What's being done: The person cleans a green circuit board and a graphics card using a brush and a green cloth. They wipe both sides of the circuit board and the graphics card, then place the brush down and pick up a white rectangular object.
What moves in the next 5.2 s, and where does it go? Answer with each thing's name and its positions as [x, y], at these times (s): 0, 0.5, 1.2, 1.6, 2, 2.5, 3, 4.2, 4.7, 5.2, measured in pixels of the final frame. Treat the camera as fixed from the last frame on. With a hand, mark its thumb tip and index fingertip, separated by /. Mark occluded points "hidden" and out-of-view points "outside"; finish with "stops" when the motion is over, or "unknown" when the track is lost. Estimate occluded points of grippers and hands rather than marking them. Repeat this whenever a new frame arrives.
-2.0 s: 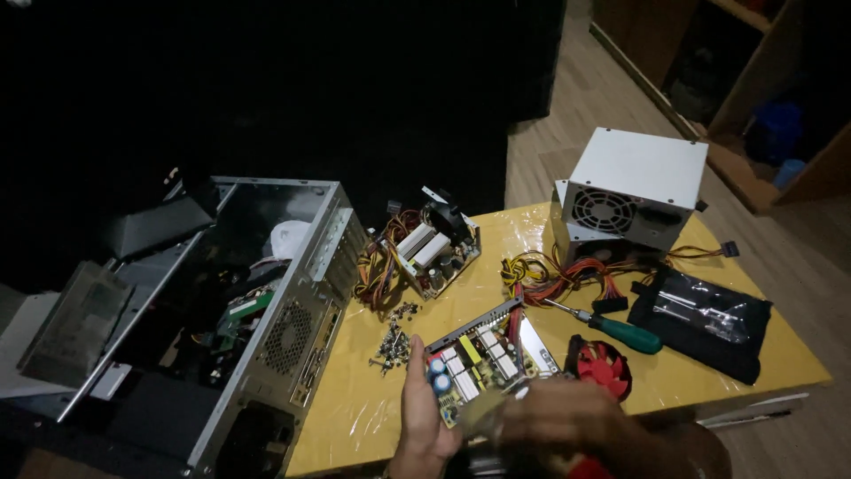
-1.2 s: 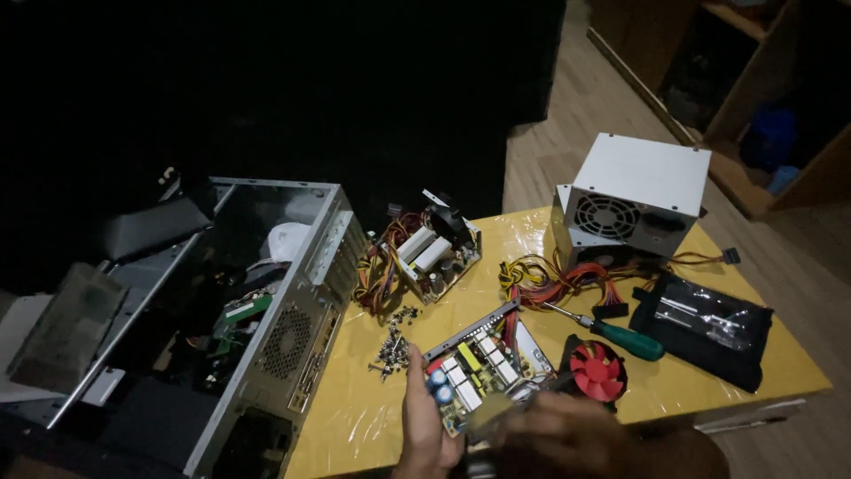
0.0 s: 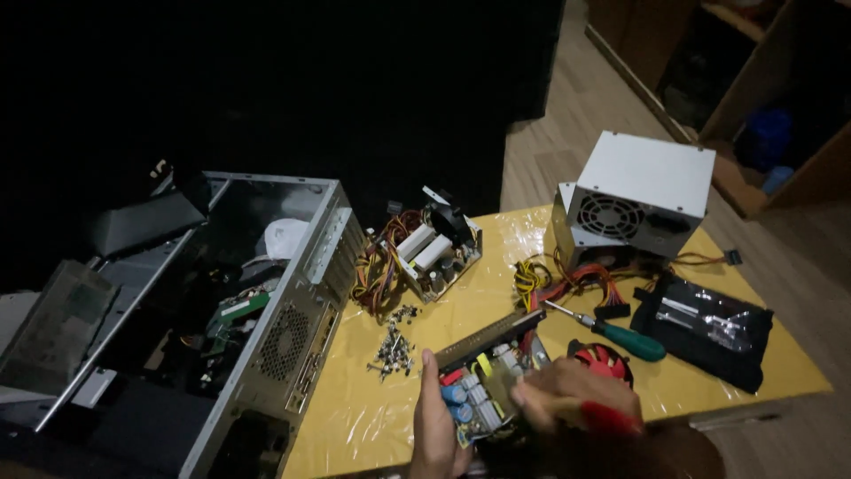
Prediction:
wooden brush with red handle tip: [558, 406] [558, 397] [560, 413] [556, 386] [569, 362] [578, 365] [583, 359] [504, 444] [612, 390] [559, 417]
green power supply circuit board: [483, 395] [485, 397] [486, 393] [481, 397] [480, 388] [479, 387] [477, 387] [490, 376] [477, 374] [471, 382]
left hand: [428, 353]/[481, 349] [429, 355]/[465, 360] [427, 351]/[469, 347] [424, 351]/[449, 351] [425, 345]/[486, 346] [424, 342]/[440, 351] [425, 344]/[478, 344] [435, 345]/[473, 351] [437, 339]/[470, 341] [445, 353]/[467, 356]
right hand: [508, 400]/[521, 413] [512, 399]/[519, 412] [512, 415]/[513, 401] [535, 384]/[543, 396] [537, 366]/[537, 374] [537, 361]/[550, 375] [545, 349]/[547, 353] [500, 444]/[488, 424] [612, 387]/[585, 372] [556, 418]/[526, 387]

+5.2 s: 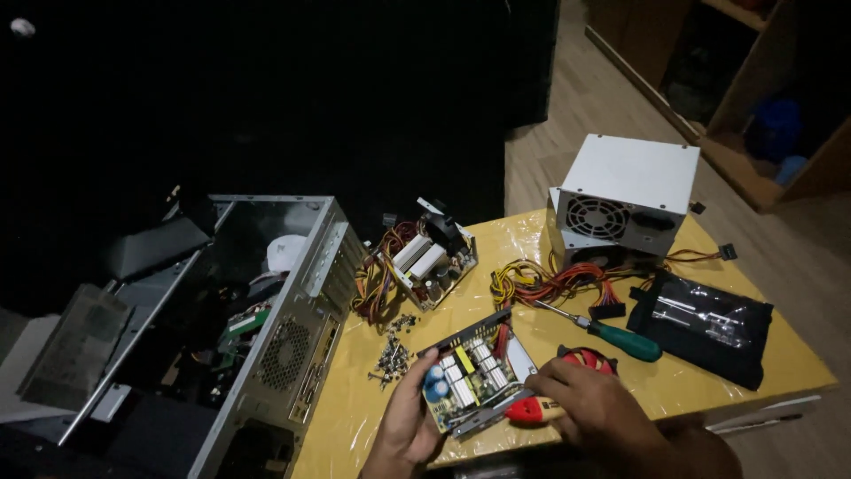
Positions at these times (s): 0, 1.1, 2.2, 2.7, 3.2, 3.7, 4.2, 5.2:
wooden brush with red handle tip: [556, 410] [544, 421] [576, 430] [618, 431] [622, 383] [630, 360] [623, 294] [539, 279]
green power supply circuit board: [467, 379] [493, 340] [537, 355] [537, 355] [538, 361] [529, 374] [511, 301] [475, 238]
open metal power supply tray: [483, 374] [474, 378] [471, 362] [469, 363] [461, 364] [458, 366] [432, 316] [415, 240]
red cooling fan with black frame: [586, 369] [586, 369] [586, 369] [586, 369] [582, 352] [578, 336] [581, 297] [493, 298]
left hand: [440, 352]/[462, 354] [493, 355]/[471, 317] [493, 420]/[470, 341] [481, 406]/[472, 383] [482, 406]/[476, 400] [476, 407]/[471, 406] [450, 364]/[444, 361] [420, 274]/[417, 269]
right hand: [553, 412]/[522, 381] [530, 417]/[510, 374] [553, 424]/[547, 424] [597, 438]/[596, 428] [604, 385]/[602, 379] [621, 357]/[608, 319] [603, 281]/[601, 276] [523, 285]/[530, 294]

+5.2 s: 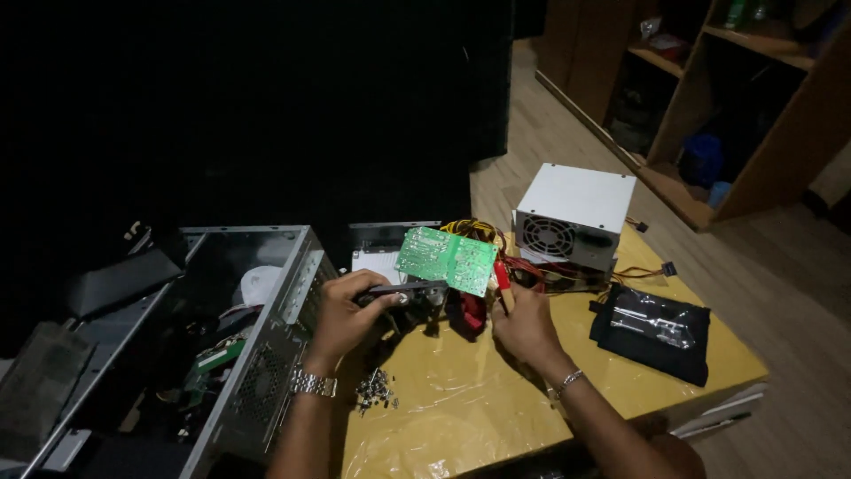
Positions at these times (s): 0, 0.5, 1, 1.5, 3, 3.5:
wooden brush with red handle tip: [508, 295] [498, 374] [518, 363] stops
white power supply box: [573, 214] [573, 214] [573, 214] [614, 177] [488, 410] [502, 412]
right hand: [494, 303]/[501, 311] [466, 400]/[490, 366] [574, 234]/[584, 162] [629, 186]/[639, 137] [511, 381]/[534, 347] [544, 305]/[553, 308]

